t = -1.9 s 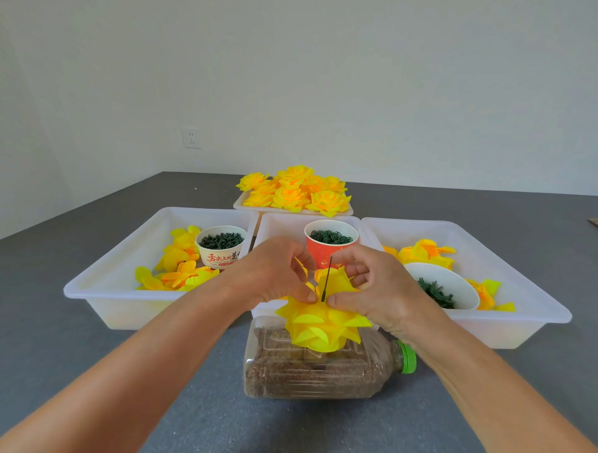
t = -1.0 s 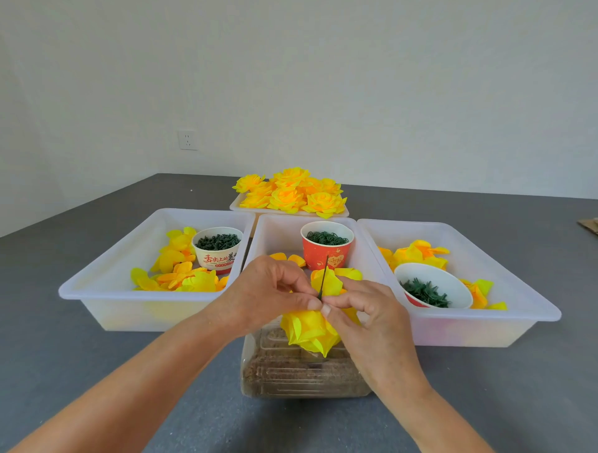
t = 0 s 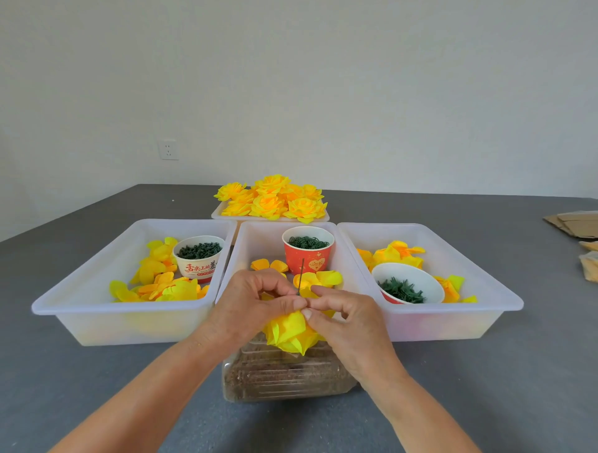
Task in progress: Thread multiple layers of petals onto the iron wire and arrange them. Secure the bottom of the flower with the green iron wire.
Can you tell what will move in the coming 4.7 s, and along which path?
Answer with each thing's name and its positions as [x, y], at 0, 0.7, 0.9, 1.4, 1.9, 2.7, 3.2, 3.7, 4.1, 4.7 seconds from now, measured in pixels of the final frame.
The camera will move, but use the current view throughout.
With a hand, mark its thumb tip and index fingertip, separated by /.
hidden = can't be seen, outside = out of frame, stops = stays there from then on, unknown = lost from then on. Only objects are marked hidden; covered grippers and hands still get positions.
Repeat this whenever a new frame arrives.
green star-shaped plastic calyx: hidden hidden hidden hidden hidden [403, 270] [381, 246] [305, 261] [298, 261] [297, 261]
right hand: [296, 312]/[294, 307] [403, 281]/[402, 281] [400, 286]/[401, 280] [407, 276]/[405, 274] [409, 276]/[409, 275] [417, 266]/[406, 267] [387, 249]/[385, 242] [307, 265]/[305, 251] [301, 261]/[298, 252] [302, 266]/[302, 257]

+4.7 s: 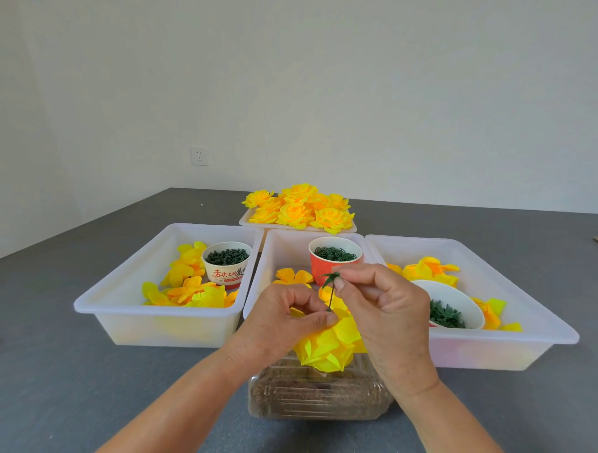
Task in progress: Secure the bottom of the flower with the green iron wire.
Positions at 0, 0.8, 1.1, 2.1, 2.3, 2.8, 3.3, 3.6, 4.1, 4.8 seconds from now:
green star-shaped plastic calyx: [331, 277] [324, 311] [323, 314] [329, 315] [330, 317] [327, 324] [329, 320] [328, 323] [325, 323] hidden
left hand: [338, 318]/[330, 323] [331, 320]/[333, 316] [321, 331]/[322, 304] [324, 313]/[329, 312] [326, 310]/[331, 312] [319, 317]/[336, 312] [328, 318]/[328, 315] [329, 323]/[329, 322] [327, 326]/[324, 323] [338, 304]/[335, 307]
right hand: [334, 282]/[336, 273] [324, 306]/[324, 306] [321, 306]/[322, 299] [321, 312]/[324, 310] [321, 315]/[321, 312] [329, 323]/[323, 317] [318, 317]/[326, 317] [317, 323]/[326, 328] [318, 325]/[329, 332] [318, 310]/[329, 331]

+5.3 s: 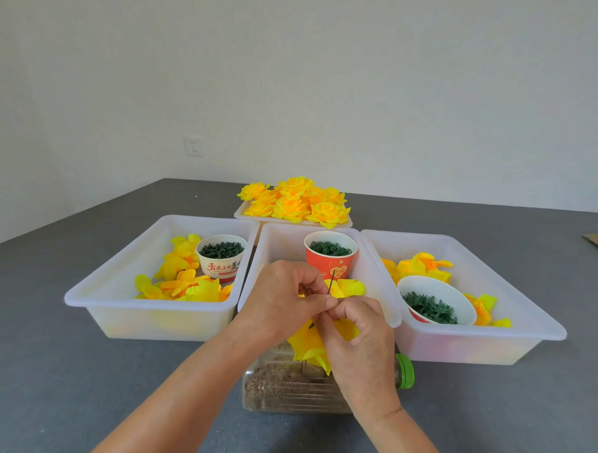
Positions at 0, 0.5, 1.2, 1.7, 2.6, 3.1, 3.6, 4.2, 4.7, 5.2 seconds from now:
yellow fabric rose: [314, 339] [323, 338] [323, 341] [316, 339] [318, 339] [303, 329] [302, 321] [319, 329] [303, 320] [301, 317]
left hand: [334, 300]/[330, 303] [324, 312]/[321, 303] [322, 315]/[323, 316] [302, 310]/[283, 317] [311, 329]/[289, 313] [315, 329]/[294, 315] [315, 332]/[294, 314] [316, 336]/[298, 319] stops
right hand: [314, 310]/[324, 326] [322, 315]/[321, 313] [320, 320]/[321, 323] [314, 313]/[312, 312] [316, 316]/[316, 315] [311, 305]/[326, 323] [318, 302]/[323, 316] [325, 312]/[321, 309] [313, 308]/[324, 324] [315, 306]/[321, 316]

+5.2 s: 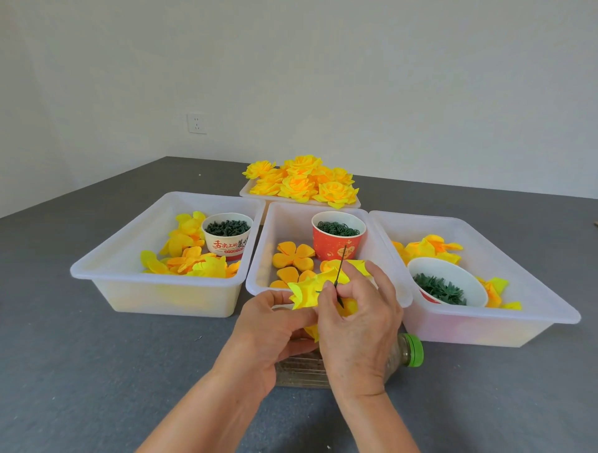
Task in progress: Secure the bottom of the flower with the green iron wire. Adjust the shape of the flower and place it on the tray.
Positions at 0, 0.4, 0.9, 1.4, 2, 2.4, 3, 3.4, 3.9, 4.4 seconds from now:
yellow fabric rose: [311, 294] [315, 297] [330, 313] [327, 310] [327, 297] [326, 295] [326, 289] [330, 266] [373, 201] [369, 217]
green star-shaped plastic calyx: [336, 295] [334, 294] [330, 293] [328, 297] [333, 280] [333, 278] [332, 272] [340, 247] hidden hidden
left hand: [324, 314]/[309, 296] [329, 307]/[305, 288] [322, 284]/[331, 285] [300, 264]/[308, 268] [293, 271]/[296, 272] [327, 323]/[321, 326] [330, 329]/[326, 293] [331, 330]/[314, 291] [331, 330]/[318, 287] [330, 215]/[315, 205]
right hand: [326, 283]/[332, 294] [322, 280]/[331, 278] [328, 290]/[331, 300] [326, 283]/[329, 295] [334, 264]/[336, 274] [334, 263]/[337, 276] [333, 257]/[336, 272] [345, 233]/[346, 246] [380, 204]/[390, 201] [367, 216]/[359, 212]

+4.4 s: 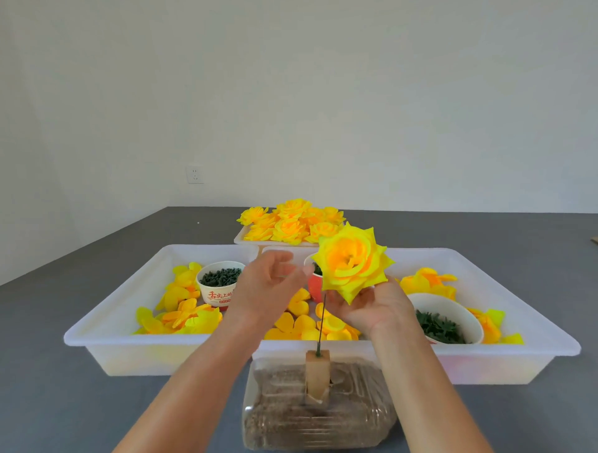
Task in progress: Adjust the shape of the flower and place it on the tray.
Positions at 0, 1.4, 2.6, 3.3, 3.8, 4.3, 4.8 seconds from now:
yellow fabric rose: [351, 262] [308, 235] [323, 236] stops
left hand: [311, 265]/[298, 254] [296, 219]/[299, 230] [307, 229]/[300, 245] [299, 236]/[294, 243] [298, 230]/[293, 236] [300, 232]/[299, 241] [296, 232]/[294, 244]
right hand: [350, 260]/[341, 257] [307, 248]/[309, 250] [316, 252]/[319, 251] [318, 262]/[324, 260] [314, 255]/[319, 249] [317, 254]/[320, 255] [309, 254]/[312, 253]

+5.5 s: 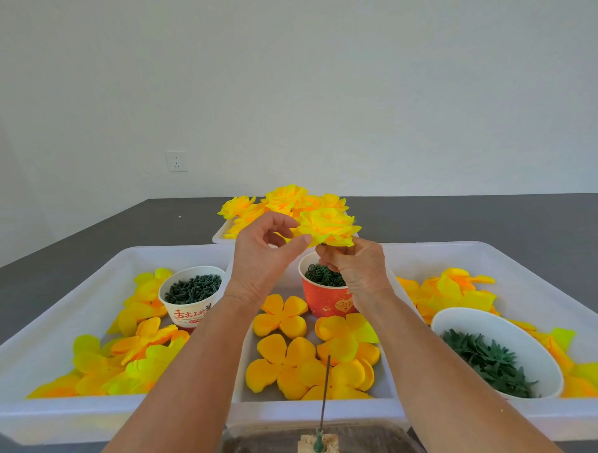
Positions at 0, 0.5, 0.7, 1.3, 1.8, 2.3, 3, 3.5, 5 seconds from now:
yellow fabric rose: [326, 228] [322, 231] [319, 234] [318, 234] [320, 236] [317, 240] [307, 240] [303, 246] [326, 189]
left hand: [306, 234]/[297, 227] [292, 232]/[294, 230] [291, 239]/[291, 236] [291, 227]/[291, 227] [288, 219]/[295, 242] [290, 241]/[281, 244] [281, 241]/[276, 233] [278, 234]/[277, 240] [270, 221]/[279, 224]
right hand: [314, 246]/[319, 247] [310, 254]/[310, 253] [307, 256]/[306, 254] [304, 255]/[306, 254] [310, 254]/[318, 252] [305, 262]/[314, 258] [335, 240]/[322, 240] [323, 241]/[327, 244] [344, 191]/[350, 188]

